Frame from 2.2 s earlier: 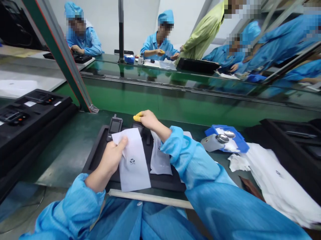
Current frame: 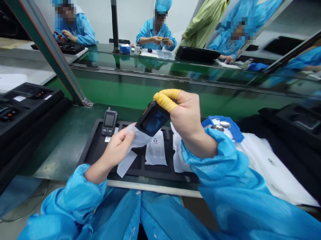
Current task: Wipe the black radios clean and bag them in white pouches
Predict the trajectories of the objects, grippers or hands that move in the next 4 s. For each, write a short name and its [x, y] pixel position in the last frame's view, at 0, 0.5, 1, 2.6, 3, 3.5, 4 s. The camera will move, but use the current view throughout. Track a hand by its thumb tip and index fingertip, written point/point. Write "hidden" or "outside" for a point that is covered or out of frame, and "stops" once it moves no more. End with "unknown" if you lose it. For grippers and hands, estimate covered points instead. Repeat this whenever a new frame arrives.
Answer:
black radio: [152, 120] [158, 123] [158, 130] hidden hidden hidden hidden
white pouch: [131, 145] [141, 141] [151, 131] [134, 134] stops
white pouch: hidden hidden hidden [284, 150] [163, 124] [114, 141] [99, 150]
left hand: [137, 131]/[140, 134] [146, 123]/[146, 132] [153, 114]/[151, 118] unknown
right hand: [155, 95]/[153, 99] [160, 101]/[159, 104] [156, 118]/[158, 115] [297, 139]/[291, 137] [169, 135]/[168, 140] [127, 112]/[126, 109] [107, 109]/[110, 113]

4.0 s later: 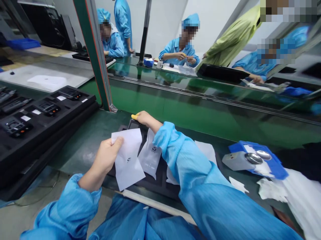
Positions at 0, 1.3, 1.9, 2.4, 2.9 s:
black radio: [133, 125] [156, 135] [165, 132] [159, 143] hidden
white pouch: [128, 159] [135, 160] [151, 152] [156, 145] [139, 144]
left hand: [128, 138]/[126, 142] [147, 145]/[146, 139] [151, 142]/[151, 138] [153, 130]/[154, 133] [134, 116]/[140, 124]
right hand: [132, 117]/[133, 121] [158, 112]/[157, 114] [167, 107]/[165, 111] [158, 124]/[156, 121] [194, 131]/[190, 121]

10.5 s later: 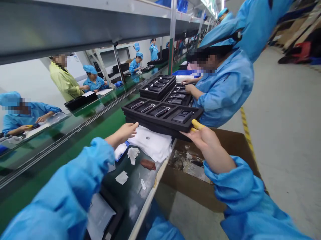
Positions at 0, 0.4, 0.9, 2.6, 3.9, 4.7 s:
black foam tray: [161, 113] [160, 118] [108, 161] outside outside outside
black radio: [182, 116] [175, 127] [159, 154] [99, 209] [104, 202] [103, 205]
black radio: [161, 111] [154, 115] [112, 149] outside outside outside
black radio: [136, 105] [134, 104] [17, 163] outside outside outside
left hand: [140, 122]/[138, 125] [143, 113]/[143, 115] [77, 173]/[85, 176] outside unknown
right hand: [190, 124]/[190, 118] [176, 138]/[182, 133] unknown

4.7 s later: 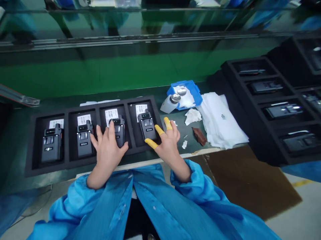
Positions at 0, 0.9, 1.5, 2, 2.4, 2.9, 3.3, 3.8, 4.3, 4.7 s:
black radio: [147, 127] [141, 129] [139, 130] [136, 130] [137, 128] [141, 126] [141, 133] [141, 136] [151, 127] [144, 132]
black radio: [117, 131] [112, 125] [114, 128] [113, 128] [110, 129] [118, 133] [117, 136] [120, 138] [117, 132] [115, 134]
left hand: [125, 142]/[111, 122] [109, 137]/[99, 123] [111, 140]/[103, 123] [113, 142]/[103, 124] [111, 143]/[105, 124] [119, 144]/[108, 128] [113, 142]/[108, 136] [113, 143]/[110, 139] [116, 142]/[108, 127] [108, 141]/[115, 135]
right hand: [146, 139]/[155, 127] [138, 141]/[147, 131] [134, 144]/[143, 134] [133, 145]/[142, 133] [133, 147]/[143, 134] [139, 135]/[141, 123] [141, 142]/[143, 130] [141, 143]/[141, 132] [151, 132]/[149, 120] [147, 136]/[142, 124]

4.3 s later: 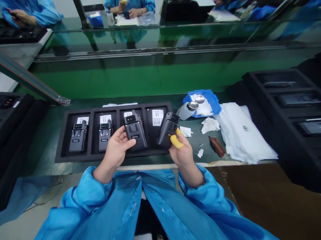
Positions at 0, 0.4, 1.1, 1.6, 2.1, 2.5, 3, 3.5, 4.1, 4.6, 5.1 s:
black radio: [168, 130] [163, 134] [162, 137] [159, 136] [161, 132] [164, 130] [158, 119] [154, 111] [127, 125] stops
black radio: [135, 132] [133, 134] [131, 130] [135, 131] [133, 130] [132, 130] [131, 112] [131, 114] stops
left hand: [136, 140]/[128, 126] [129, 138]/[133, 134] [133, 141]/[130, 130] [136, 142]/[133, 133] [132, 138]/[134, 133] [138, 141]/[129, 131] [140, 116]/[134, 115] [133, 123]/[129, 112] [79, 142]/[75, 135] [89, 144]/[73, 134] [86, 145]/[72, 134]
right hand: [169, 135]/[165, 124] [166, 138]/[160, 127] [164, 137]/[153, 134] [165, 137]/[158, 134] [161, 138]/[165, 125] [160, 140]/[167, 126] unknown

